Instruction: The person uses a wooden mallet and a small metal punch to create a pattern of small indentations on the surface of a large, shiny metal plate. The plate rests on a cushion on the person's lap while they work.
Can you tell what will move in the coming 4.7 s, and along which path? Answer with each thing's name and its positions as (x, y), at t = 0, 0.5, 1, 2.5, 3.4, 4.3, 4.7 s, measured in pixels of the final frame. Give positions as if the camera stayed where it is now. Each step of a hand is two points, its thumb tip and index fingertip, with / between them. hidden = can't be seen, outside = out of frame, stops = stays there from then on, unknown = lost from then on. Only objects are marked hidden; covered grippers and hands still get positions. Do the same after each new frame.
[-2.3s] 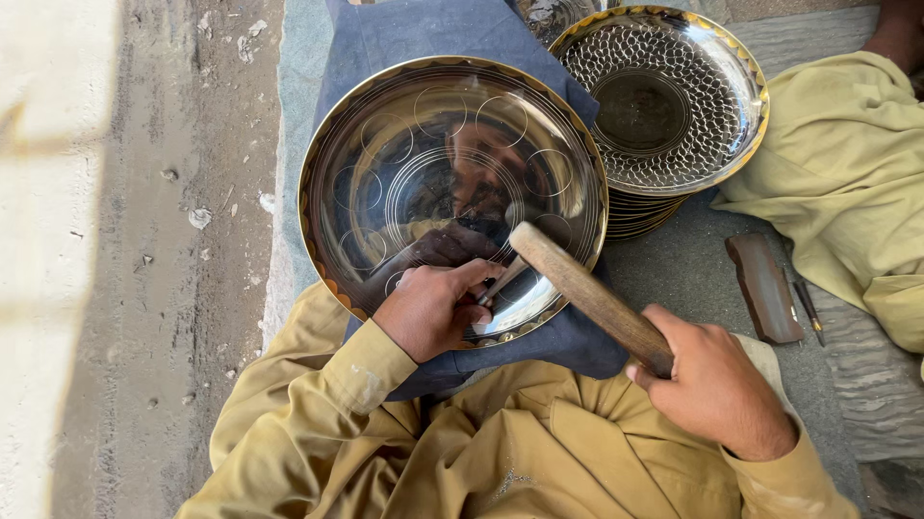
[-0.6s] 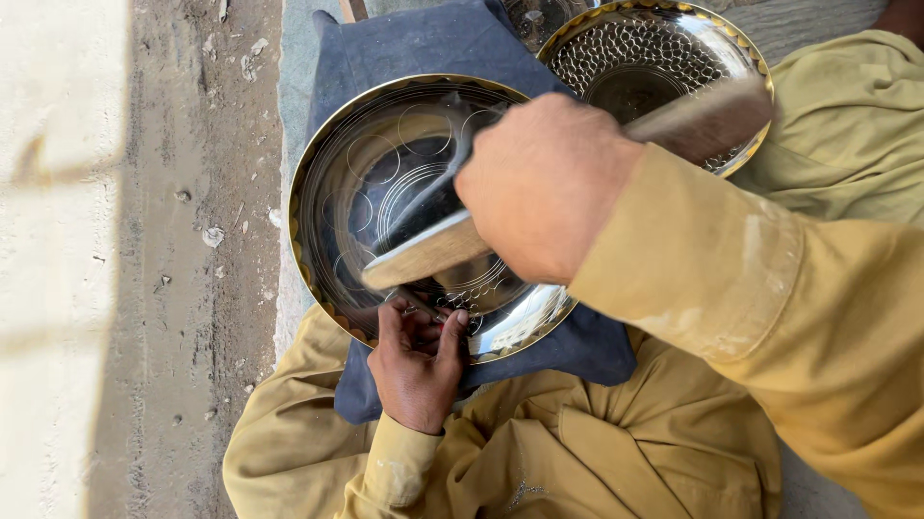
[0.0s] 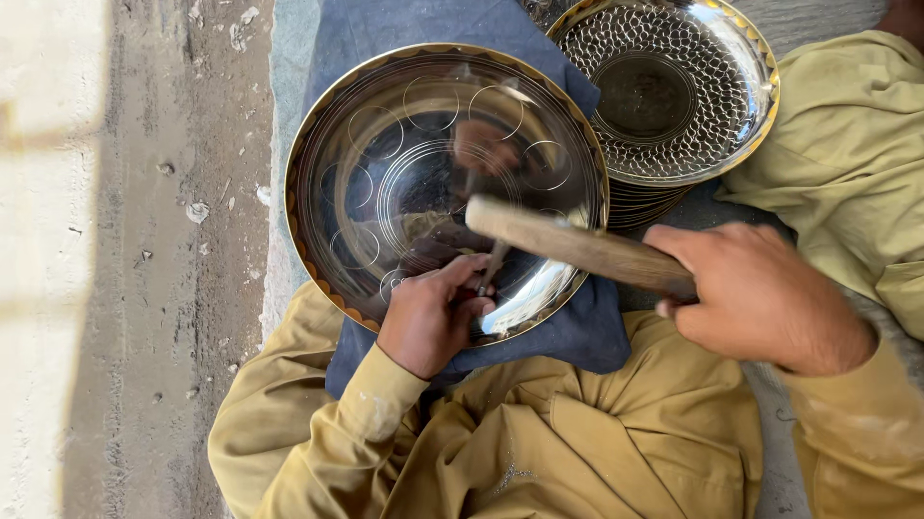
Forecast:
wooden mallet stick: (589, 252) (560, 175) (549, 154) (591, 216) (691, 326) (565, 145) (561, 227)
small metal punch: (492, 267) (448, 268) (413, 289) (506, 262) (544, 307) (461, 256) (483, 257)
left hand: (487, 303)/(485, 254) (475, 298)/(447, 261) (460, 298)/(421, 297) (503, 301)/(501, 249) (511, 329)/(552, 297) (482, 288)/(457, 243) (490, 290)/(479, 245)
right hand: (654, 303)/(639, 245) (614, 242)/(634, 202) (533, 197)/(516, 154) (649, 286)/(656, 239) (644, 361)/(674, 360) (613, 227)/(630, 162) (679, 267)/(640, 224)

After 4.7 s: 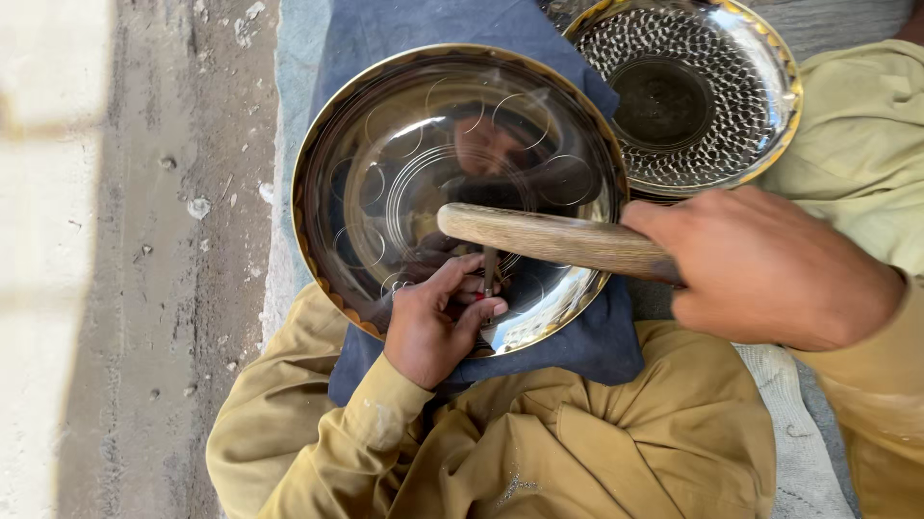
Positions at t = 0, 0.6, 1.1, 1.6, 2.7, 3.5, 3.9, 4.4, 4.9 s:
wooden mallet stick: (570, 242) (643, 332) (657, 335) (623, 347) (607, 281) (672, 347) (619, 326) (608, 215) (599, 231)
small metal punch: (489, 271) (547, 301) (547, 325) (538, 314) (511, 277) (557, 327) (544, 307) (463, 265) (497, 259)
left hand: (496, 305)/(485, 258) (517, 329)/(550, 290) (513, 342)/(558, 315) (499, 334)/(540, 303) (499, 304)/(516, 254) (517, 339)/(563, 315) (511, 328)/(545, 293) (483, 289)/(463, 250) (500, 293)/(494, 241)
right hand: (693, 289)/(653, 242) (646, 388)/(672, 363) (627, 399)/(665, 382) (615, 395)/(643, 366) (676, 344)/(676, 284) (629, 388)/(668, 384) (637, 385)/(657, 357) (656, 290)/(677, 234) (688, 308)/(692, 256)

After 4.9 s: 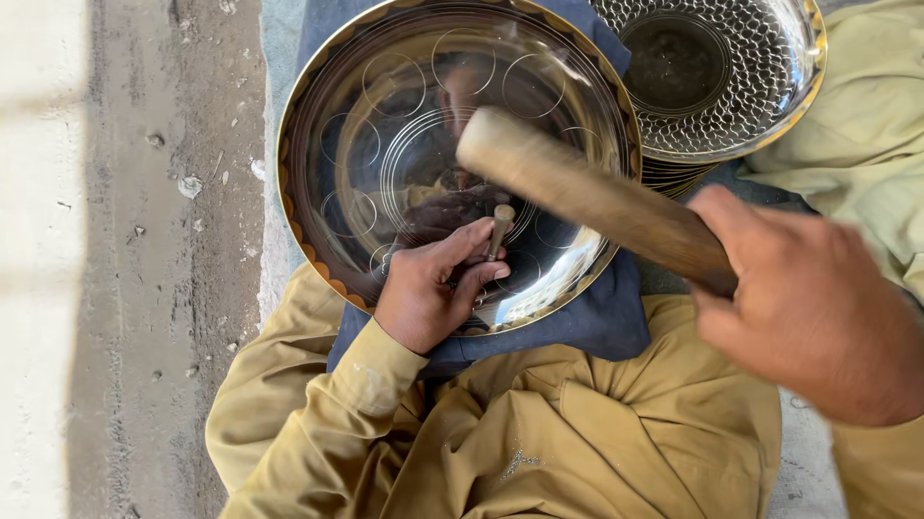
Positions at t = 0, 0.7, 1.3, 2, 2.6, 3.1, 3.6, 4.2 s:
wooden mallet stick: (603, 205) (661, 303) (657, 276) (695, 251) (685, 268) (700, 259) (469, 161) (640, 273)
small metal punch: (497, 236) (551, 282) (545, 257) (370, 254) (401, 247) (447, 245) (442, 239) (519, 245)
left hand: (500, 271)/(493, 217) (512, 302)/(558, 267) (506, 284)/(540, 242) (404, 268)/(383, 236) (434, 272)/(405, 223) (475, 264)/(449, 233) (474, 256)/(445, 246) (512, 274)/(519, 225)
right hand: (696, 284)/(702, 230) (627, 366)/(668, 357) (636, 335)/(665, 320) (653, 320)/(693, 312) (661, 329)/(682, 308) (672, 337)/(719, 310) (653, 241)/(629, 144) (702, 350)/(721, 303)

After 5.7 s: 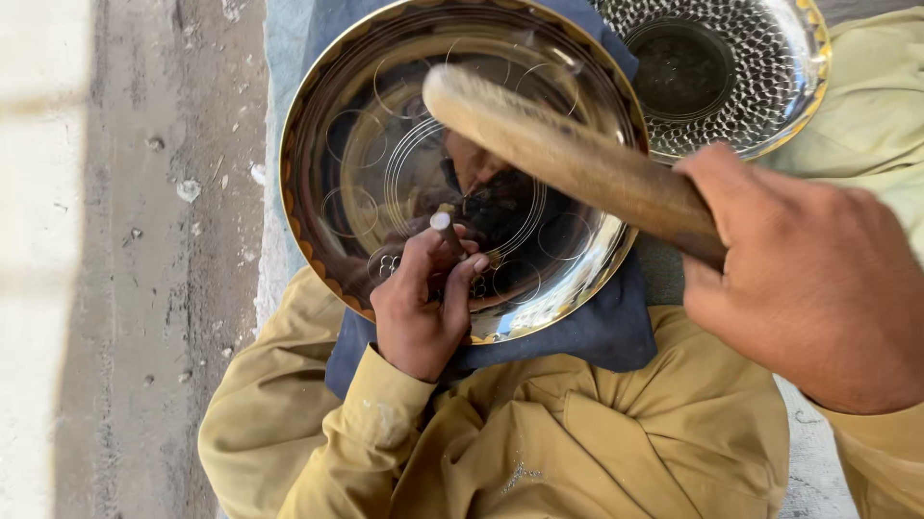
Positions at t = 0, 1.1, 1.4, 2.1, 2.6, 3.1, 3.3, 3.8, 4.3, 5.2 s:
wooden mallet stick: (585, 169) (583, 222) (646, 244) (664, 148) (715, 279) (637, 278) (652, 264) (613, 281) (642, 158) (563, 192)
small metal punch: (453, 241) (466, 231) (185, 353) (359, 330) (496, 236) (533, 245) (535, 244) (529, 251) (388, 241) (468, 244)
large shiny gold-rimmed metal plate: (463, 169) (463, 169) (463, 169) (436, 214) (434, 186) (434, 186) (434, 186) (434, 186) (440, 182) (447, 169)
left hand: (474, 259)/(454, 232) (475, 258)/(464, 211) (249, 344)/(186, 319) (395, 358)/(360, 304) (492, 276)/(511, 210) (500, 272)/(530, 232) (504, 272)/(538, 235) (486, 269)/(530, 235) (423, 284)/(398, 227) (477, 277)/(470, 227)
right hand: (684, 244)/(678, 182) (708, 306)/(698, 242) (627, 316)/(664, 292) (618, 241)/(644, 224) (650, 341)/(695, 332) (646, 354)/(680, 293) (644, 346)/(677, 301) (636, 339)/(673, 300) (605, 271)/(635, 227) (656, 273)/(641, 185)

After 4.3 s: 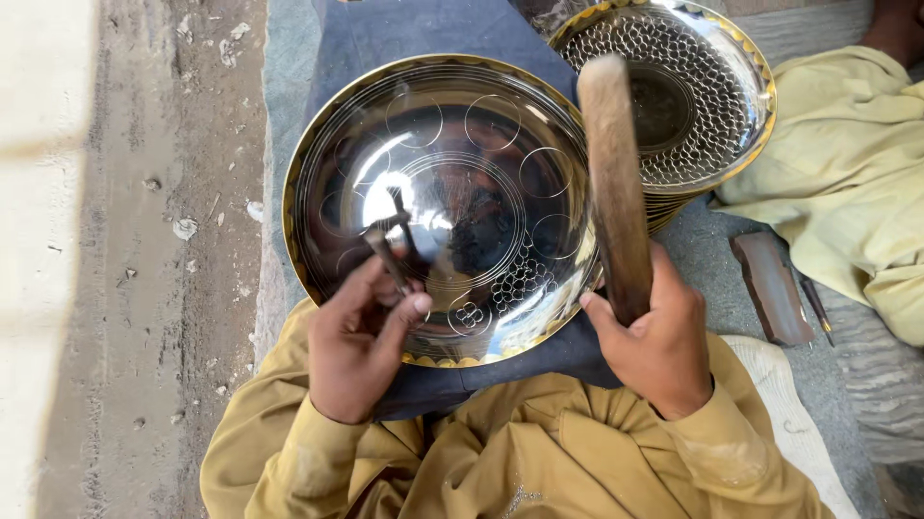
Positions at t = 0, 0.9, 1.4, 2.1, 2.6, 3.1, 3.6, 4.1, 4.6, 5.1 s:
wooden mallet stick: (616, 195) (550, 221) (580, 263) (585, 319) (607, 195) (661, 230) (613, 222) (627, 272) (699, 287) (612, 252)
small metal punch: (393, 264) (466, 268) (488, 272) (510, 298) (410, 262) (521, 231) (509, 237) (533, 255) (534, 244) (512, 248)
large shiny gold-rimmed metal plate: (445, 211) (449, 200) (449, 200) (449, 200) (431, 218) (422, 212) stops
left hand: (424, 304)/(402, 252) (473, 299)/(468, 252) (485, 310)/(492, 254) (476, 328)/(512, 290) (428, 288)/(403, 246) (514, 272)/(523, 217) (508, 273)/(503, 221) (514, 284)/(533, 242) (520, 283)/(541, 221) (506, 279)/(510, 233)
right hand: (589, 292)/(613, 254) (634, 292)/(617, 216) (627, 323)/(628, 268) (602, 373)/(628, 337) (579, 288)/(599, 273) (665, 310)/(708, 253) (707, 286)/(686, 214) (668, 326)/(698, 288) (653, 361)/(690, 344) (678, 307)/(684, 259)

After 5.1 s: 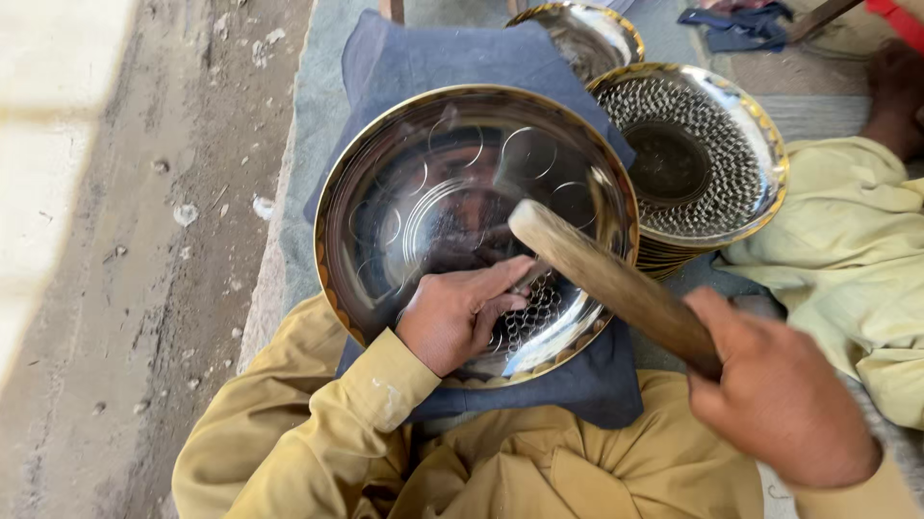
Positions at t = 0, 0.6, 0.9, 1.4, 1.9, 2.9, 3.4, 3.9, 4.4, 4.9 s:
wooden mallet stick: (621, 291) (602, 285) (655, 326) (679, 346) (623, 282) (671, 369) (627, 290) (533, 244) (648, 306) (613, 370)
small metal punch: (528, 275) (510, 281) (554, 292) (540, 288) (534, 272) (559, 319) (525, 275) (465, 270) (524, 288) (554, 330)
left hand: (518, 305)/(529, 261) (511, 304)/(513, 258) (523, 312)/(556, 278) (524, 315)/(553, 270) (514, 298)/(529, 262) (505, 321)/(551, 303) (503, 301)/(524, 260) (480, 291)/(466, 254) (489, 308)/(521, 275) (507, 336)/(552, 319)
right hand: (680, 350)/(690, 306) (687, 349)/(686, 297) (655, 395)/(683, 377) (635, 410)/(674, 395) (677, 350)/(683, 299) (604, 401)/(636, 396) (657, 352)/(687, 318) (664, 312)/(651, 265) (638, 369)/(671, 344) (588, 417)/(620, 407)

